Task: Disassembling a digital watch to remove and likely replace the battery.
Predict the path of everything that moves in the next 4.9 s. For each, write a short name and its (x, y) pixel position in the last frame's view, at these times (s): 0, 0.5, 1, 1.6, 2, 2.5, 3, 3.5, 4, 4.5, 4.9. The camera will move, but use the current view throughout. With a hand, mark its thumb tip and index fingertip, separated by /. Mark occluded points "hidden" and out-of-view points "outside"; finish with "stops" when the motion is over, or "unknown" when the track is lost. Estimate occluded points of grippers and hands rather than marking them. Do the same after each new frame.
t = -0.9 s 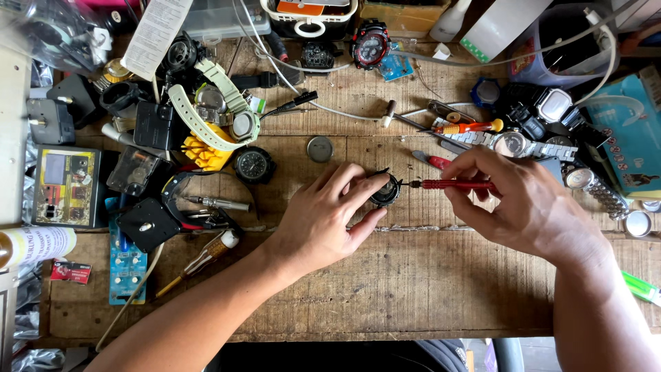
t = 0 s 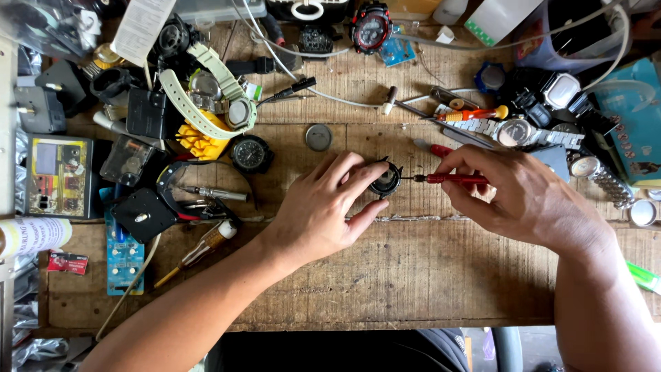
red precision screwdriver: (448, 179) (446, 179) (439, 179) (438, 180) (437, 179) (449, 173) (426, 194) (458, 176) (455, 186) (460, 179) (434, 177)
small black watch module retainer: (384, 179) (384, 179) (384, 179) (386, 177) (385, 174) (384, 171) (393, 180) (424, 158) (439, 173) (432, 176) (432, 176)
left hand: (389, 201)/(385, 167) (389, 201)/(384, 167) (392, 200)/(384, 167) (387, 192)/(382, 166) (379, 181)/(383, 167) (378, 175)/(381, 161) (388, 190)/(393, 170) (386, 191)/(389, 163) (392, 205)/(382, 156) (386, 200)/(383, 160) (386, 200)/(383, 162)
right hand: (446, 189)/(445, 173) (443, 189)/(444, 173) (437, 190)/(434, 174) (434, 190)/(430, 173) (432, 191)/(428, 171) (443, 187)/(442, 169) (417, 199)/(412, 172) (445, 175)/(447, 156) (461, 190)/(459, 182) (446, 193)/(446, 170) (428, 180)/(426, 171)

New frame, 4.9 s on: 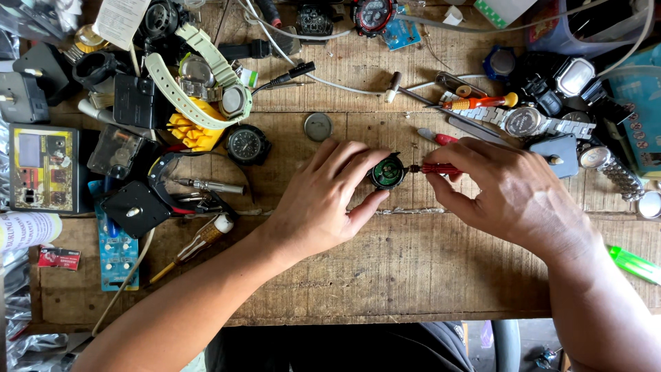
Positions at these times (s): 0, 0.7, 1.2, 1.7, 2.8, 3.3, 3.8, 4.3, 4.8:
red precision screwdriver: (439, 168) (437, 169) (439, 168) (436, 170) (448, 154) stops
small green circuit board: (387, 172) (387, 172) (387, 172) (388, 174) (365, 139) (349, 124) (362, 144) stops
left hand: (388, 192)/(386, 153) (389, 192)/(387, 157) (388, 192)/(386, 161) (388, 191)/(387, 162) (354, 146)/(358, 137) (339, 132)/(342, 127) (355, 152)/(359, 140) (350, 164)/(357, 141) (348, 153)/(360, 137)
right hand: (432, 171)/(430, 161) (428, 176)/(429, 166) (430, 173)/(429, 164) (427, 176)/(428, 168) (443, 163)/(445, 150) stops

